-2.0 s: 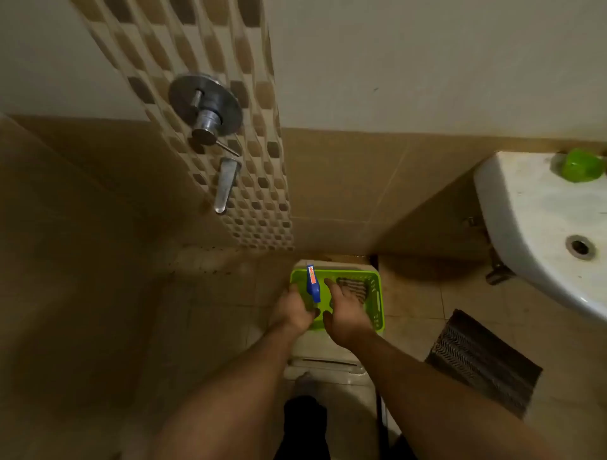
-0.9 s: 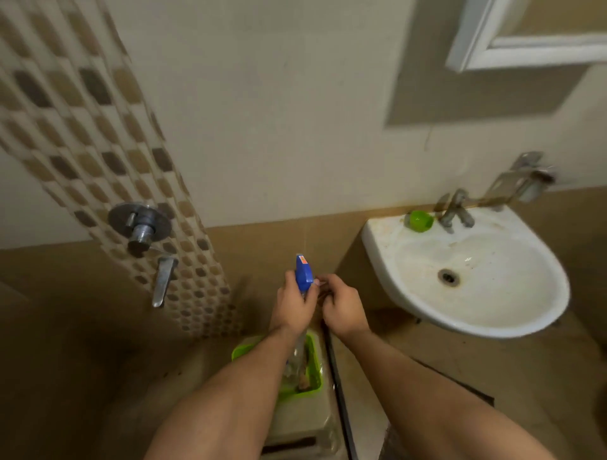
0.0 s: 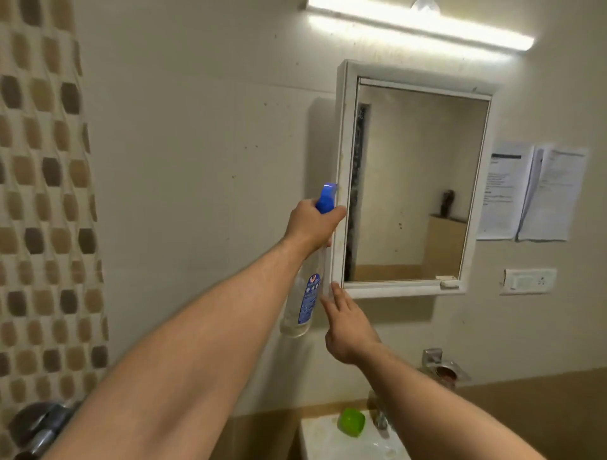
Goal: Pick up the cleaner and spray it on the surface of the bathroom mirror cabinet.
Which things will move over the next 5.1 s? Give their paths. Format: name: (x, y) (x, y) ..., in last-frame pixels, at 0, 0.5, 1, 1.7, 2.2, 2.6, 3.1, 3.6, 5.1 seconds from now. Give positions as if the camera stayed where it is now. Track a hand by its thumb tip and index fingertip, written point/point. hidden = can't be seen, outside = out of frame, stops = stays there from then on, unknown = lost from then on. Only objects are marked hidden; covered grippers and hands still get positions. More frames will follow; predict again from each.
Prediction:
clear spray bottle with blue trigger: (309, 267) (319, 171) hidden hidden hidden hidden (358, 224) (331, 221) (309, 296)
left hand: (341, 208)/(330, 219) (348, 101)/(338, 111) unknown
right hand: (335, 327)/(325, 287) (333, 343)/(324, 311) unknown

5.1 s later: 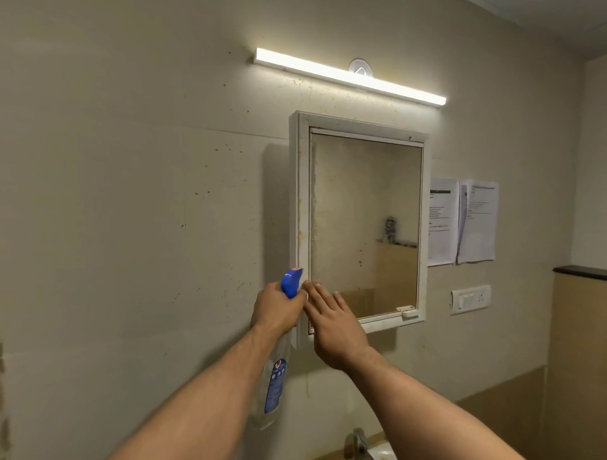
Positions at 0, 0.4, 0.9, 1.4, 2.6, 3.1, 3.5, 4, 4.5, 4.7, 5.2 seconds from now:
clear spray bottle with blue trigger: (278, 355) (292, 390) (318, 387) (306, 408) (350, 410) (380, 370) (394, 310) (390, 270) (384, 358) (391, 374) (405, 398)
white mirrored cabinet door: (366, 228) (366, 228) (366, 228) (366, 228) (366, 228) (366, 228) (366, 228) (366, 228) (366, 228) (376, 228) (385, 229)
left hand: (303, 292)/(297, 299) (319, 328)/(325, 333) (344, 329)/(343, 330) (313, 337)/(312, 344) (366, 341)/(364, 348) (405, 315)/(402, 319) (412, 257)/(408, 266) (405, 215)/(400, 222) (401, 302)/(406, 308) (406, 320)/(403, 325) (419, 330)/(417, 336)
right hand: (318, 322)/(301, 286) (355, 367)/(334, 325) (379, 359)/(366, 320) (381, 355)/(370, 320) (394, 352)/(383, 317) (413, 342)/(396, 309) (423, 327)/(405, 300) (426, 333)/(409, 302) (432, 341)/(413, 309) (429, 333)/(410, 303) (447, 347)/(420, 312)

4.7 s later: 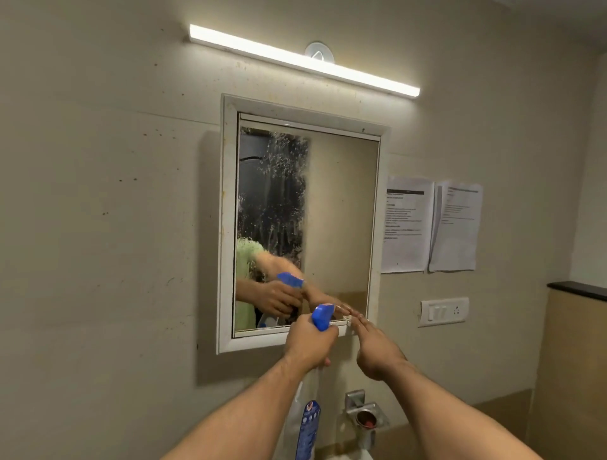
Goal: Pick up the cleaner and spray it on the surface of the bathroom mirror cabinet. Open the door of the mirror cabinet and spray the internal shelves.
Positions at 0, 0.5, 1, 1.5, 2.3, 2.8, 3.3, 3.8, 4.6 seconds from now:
clear spray bottle with blue trigger: (307, 391) (309, 420) outside outside outside outside (318, 350) (351, 285) (363, 241)
white mirrored cabinet door: (306, 228) (311, 228) (242, 247) (142, 235) (205, 232) (184, 227) stops
left hand: (335, 331)/(330, 337) (339, 344)/(336, 351) (254, 455)/outside outside outside (264, 336)/(254, 352) (323, 248)/(305, 269) (369, 214)/(334, 209) (297, 211)/(290, 167)
right hand: (369, 346)/(356, 312) (381, 364)/(361, 322) outside/(292, 421) outside outside (273, 352)/(242, 343) (318, 299)/(299, 266) (338, 226)/(334, 226) (340, 183)/(342, 191)

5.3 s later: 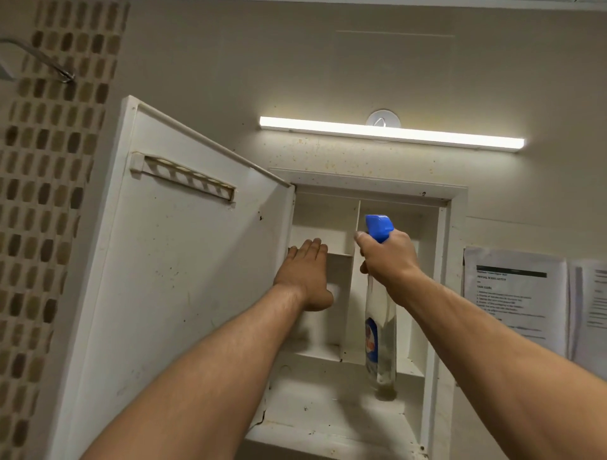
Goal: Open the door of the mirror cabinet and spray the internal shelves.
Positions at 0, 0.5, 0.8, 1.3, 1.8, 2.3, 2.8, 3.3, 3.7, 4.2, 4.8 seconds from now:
clear spray bottle with blue trigger: (380, 308) (400, 281) (375, 274) (448, 285) (493, 343) (496, 422) outside outside outside outside outside
left hand: (324, 289)/(324, 240) (353, 263)/(357, 214) (317, 245)/(306, 200) (377, 257)/(381, 208) (417, 295)/(421, 244) (428, 370)/(419, 308) (413, 422)/(417, 359) outside/(389, 413) outside/(385, 434) outside/(341, 422) (313, 403)/(310, 350)
right hand: (360, 232)/(366, 244) (380, 205)/(382, 215) (351, 197)/(355, 212) (436, 202)/(443, 216) (475, 258)/(476, 267) (466, 324)/(468, 332) (447, 401)/(450, 414) outside outside outside (336, 412)/(337, 430)

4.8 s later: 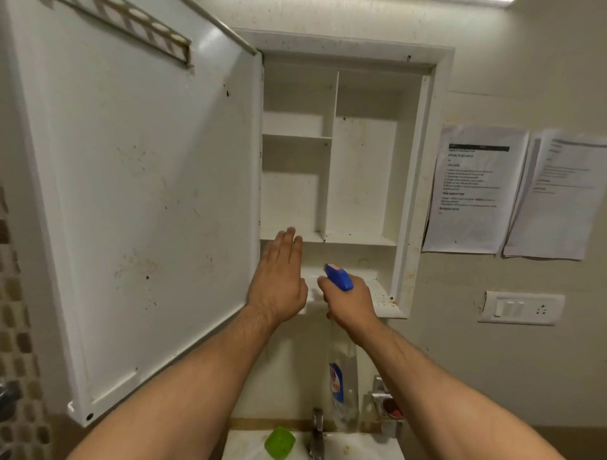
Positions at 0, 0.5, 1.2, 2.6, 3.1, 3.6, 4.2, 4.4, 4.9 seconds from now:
clear spray bottle with blue trigger: (341, 351) (336, 287) (343, 213) (391, 315) (383, 347) (350, 381) (349, 420) (333, 419) (320, 378)
left hand: (302, 277)/(295, 234) (291, 265)/(295, 225) (292, 264)/(293, 221) (311, 265)/(298, 221) (297, 283)/(287, 239) (293, 313)/(284, 272) (293, 328)/(284, 289) (271, 336)/(269, 296) (270, 320)/(266, 280)
right hand: (322, 279)/(325, 291) (316, 212)/(319, 227) (326, 131)/(329, 141) (368, 241)/(369, 252) (358, 270)/(361, 280) (339, 303)/(340, 308) (319, 345)/(323, 359) (302, 342)/(308, 359) (288, 299)/(292, 315)

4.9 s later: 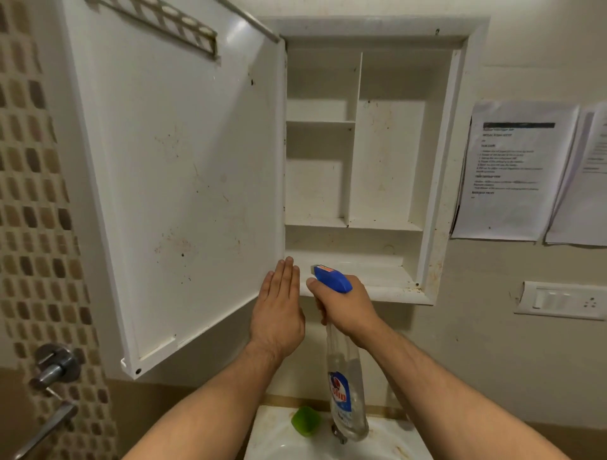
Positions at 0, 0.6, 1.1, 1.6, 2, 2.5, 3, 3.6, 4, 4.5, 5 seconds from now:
clear spray bottle with blue trigger: (341, 357) (322, 233) (322, 196) (301, 183) (277, 170) (270, 280) (319, 298) (278, 409) (323, 376) (340, 367) (300, 404)
left hand: (295, 302)/(291, 264) (265, 187)/(256, 140) (244, 152)/(245, 93) (213, 136)/(214, 73) (199, 140)/(178, 64) (146, 201)/(124, 120) (231, 274)/(230, 218) (177, 369)/(175, 304) (240, 362)/(237, 306) (262, 355)/(254, 303) (176, 370)/(172, 300)
right hand: (311, 281)/(315, 296) (302, 149)/(298, 164) (311, 105)/(308, 121) (280, 74)/(275, 94) (241, 32)/(243, 67) (218, 185)/(219, 205) (273, 230)/(275, 248) (210, 334)/(212, 347) (278, 311)/(283, 324) (301, 295)/(303, 313) (247, 346)/(253, 363)

